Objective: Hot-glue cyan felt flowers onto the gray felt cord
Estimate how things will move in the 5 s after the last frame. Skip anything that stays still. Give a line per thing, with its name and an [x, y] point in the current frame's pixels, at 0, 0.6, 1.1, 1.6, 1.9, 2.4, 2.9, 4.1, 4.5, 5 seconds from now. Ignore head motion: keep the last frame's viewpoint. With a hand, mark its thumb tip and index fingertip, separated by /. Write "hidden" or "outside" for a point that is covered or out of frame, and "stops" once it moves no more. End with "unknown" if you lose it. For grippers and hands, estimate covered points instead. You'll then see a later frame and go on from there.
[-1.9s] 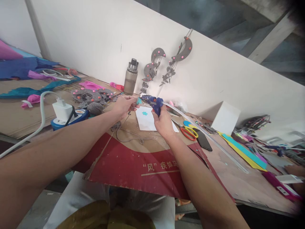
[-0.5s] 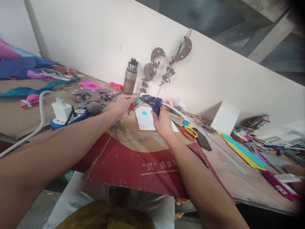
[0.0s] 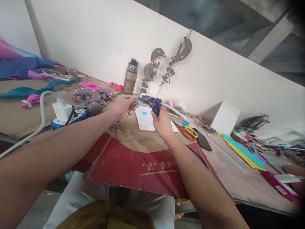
blue hot glue gun: [153, 102] [153, 103] [161, 104] [160, 117] hidden hidden hidden hidden hidden hidden
cyan felt flower: [138, 101] [137, 100] [137, 100] [142, 107] [146, 112] [149, 111] stops
gray felt cord: [125, 135] [125, 135] [124, 134] [126, 133] [128, 134] [136, 136] stops
left hand: [138, 99]/[137, 101] [137, 98]/[137, 100] [137, 99]/[135, 100] [143, 105]/[144, 106] [145, 107]/[146, 107] [148, 109]/[148, 110] [149, 111]/[150, 111] [147, 112]/[148, 115] [148, 110]/[148, 112] [149, 110]/[149, 111]
right hand: [154, 112]/[155, 105] [154, 113]/[155, 105] [160, 113]/[160, 110] [162, 119]/[165, 120] [153, 110]/[155, 110] [154, 111]/[154, 110] [154, 108]/[152, 109] [152, 109]/[151, 112] stops

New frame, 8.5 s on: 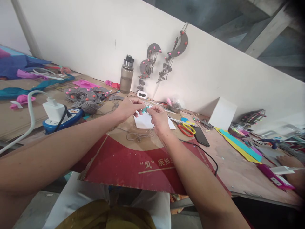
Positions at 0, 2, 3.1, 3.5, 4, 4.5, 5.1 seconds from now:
blue hot glue gun: hidden hidden [159, 115] [157, 116] [158, 115] [166, 100] [152, 101]
cyan felt flower: [145, 109] [145, 111] [131, 99] [136, 105] [142, 116] [142, 110] [135, 100]
left hand: [146, 108]/[145, 109] [148, 109]/[146, 109] [131, 96]/[128, 99] [136, 103]/[135, 105] [144, 114]/[142, 115] [141, 109]/[140, 111] [135, 98]/[133, 101]

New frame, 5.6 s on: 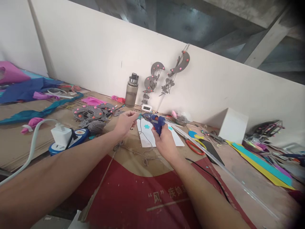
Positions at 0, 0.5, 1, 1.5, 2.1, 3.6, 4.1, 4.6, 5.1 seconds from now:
blue hot glue gun: [155, 120] [155, 121] [155, 120] [155, 120] [155, 120] [157, 128] hidden hidden hidden
cyan felt flower: [140, 117] [140, 117] [141, 117] [141, 117] [141, 117] [149, 122] [151, 125] [152, 127] [152, 128]
left hand: [140, 115]/[138, 117] [140, 115]/[138, 117] [140, 115]/[139, 118] [140, 115]/[138, 118] [140, 115]/[138, 117] [149, 121]/[148, 122] [150, 124]/[149, 125] [151, 126]/[151, 127] [151, 127]/[151, 128]

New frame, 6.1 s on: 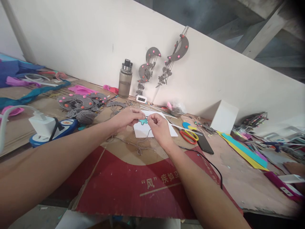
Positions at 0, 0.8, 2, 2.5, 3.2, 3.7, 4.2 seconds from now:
cyan felt flower: [143, 122] [145, 121] [144, 124] [142, 127] stops
left hand: [146, 118]/[145, 121] [147, 120]/[146, 123] [142, 123]/[142, 124] [142, 126]/[142, 128] stops
right hand: [150, 119]/[149, 122] [150, 119]/[148, 122] [147, 123]/[145, 123] [145, 125]/[143, 126] stops

